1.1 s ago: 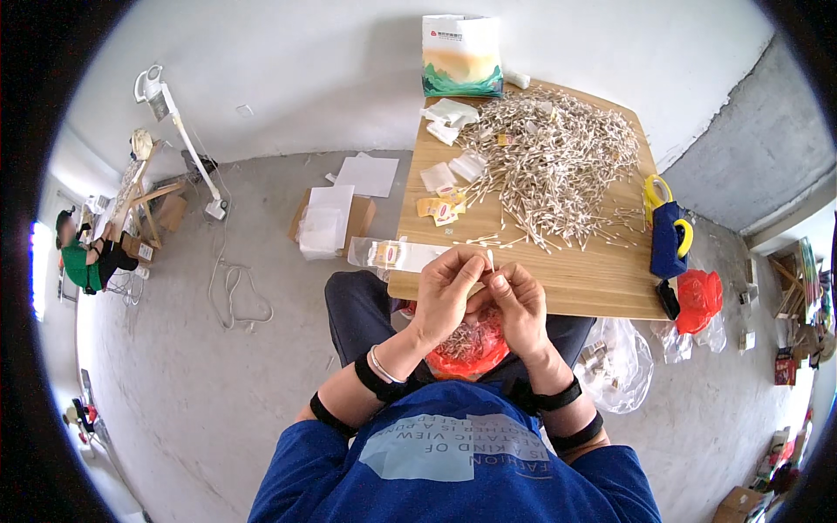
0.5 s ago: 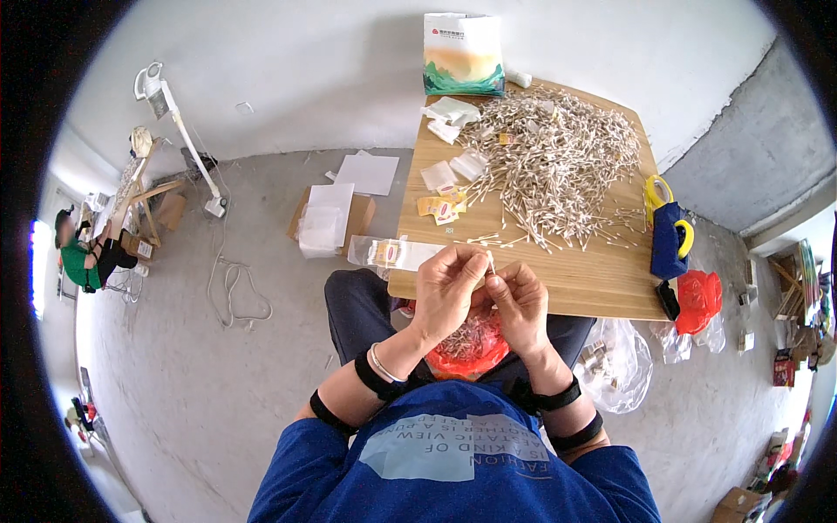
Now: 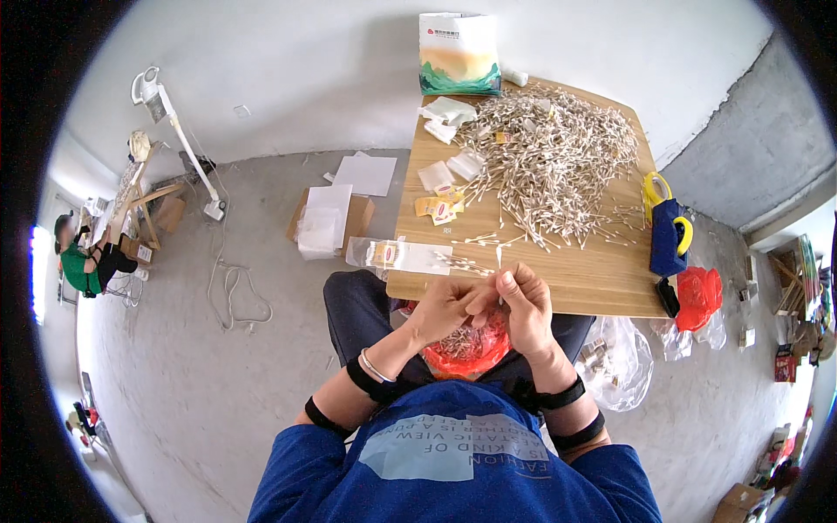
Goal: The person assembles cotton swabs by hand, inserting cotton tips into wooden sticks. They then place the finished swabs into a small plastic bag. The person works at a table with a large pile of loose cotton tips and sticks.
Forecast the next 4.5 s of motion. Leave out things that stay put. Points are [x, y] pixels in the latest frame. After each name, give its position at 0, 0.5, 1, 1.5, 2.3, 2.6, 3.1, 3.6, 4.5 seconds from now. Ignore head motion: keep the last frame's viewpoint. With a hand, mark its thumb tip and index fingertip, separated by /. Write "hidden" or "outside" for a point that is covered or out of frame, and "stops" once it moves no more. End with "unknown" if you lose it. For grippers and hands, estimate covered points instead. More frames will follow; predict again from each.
single cotton swab: [500, 260] [479, 263] [450, 308] hidden hidden hidden hidden hidden hidden
left hand: [480, 287]/[484, 300] [483, 267]/[483, 267] [460, 316]/[458, 319] [445, 303]/[441, 291] [458, 285]/[457, 261] [459, 286]/[455, 262] [461, 286]/[454, 261] [462, 285]/[454, 256] [464, 285]/[454, 252]
right hand: [503, 272]/[490, 283] [482, 282]/[477, 285] [463, 327]/[463, 331] [482, 284]/[482, 281] [488, 258]/[486, 249] [476, 266]/[477, 258] [482, 262]/[479, 254] [495, 252]/[494, 240] [480, 247]/[475, 239]

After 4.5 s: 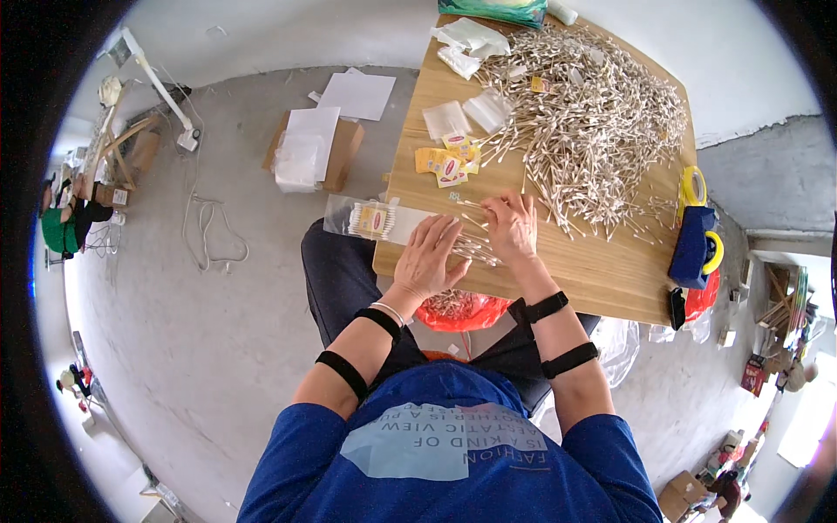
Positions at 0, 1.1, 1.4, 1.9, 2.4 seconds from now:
right hand: [490, 214]/[486, 204] [495, 216]/[496, 210] [494, 216]/[495, 211] [500, 275]/[496, 271] [491, 236]/[493, 230]

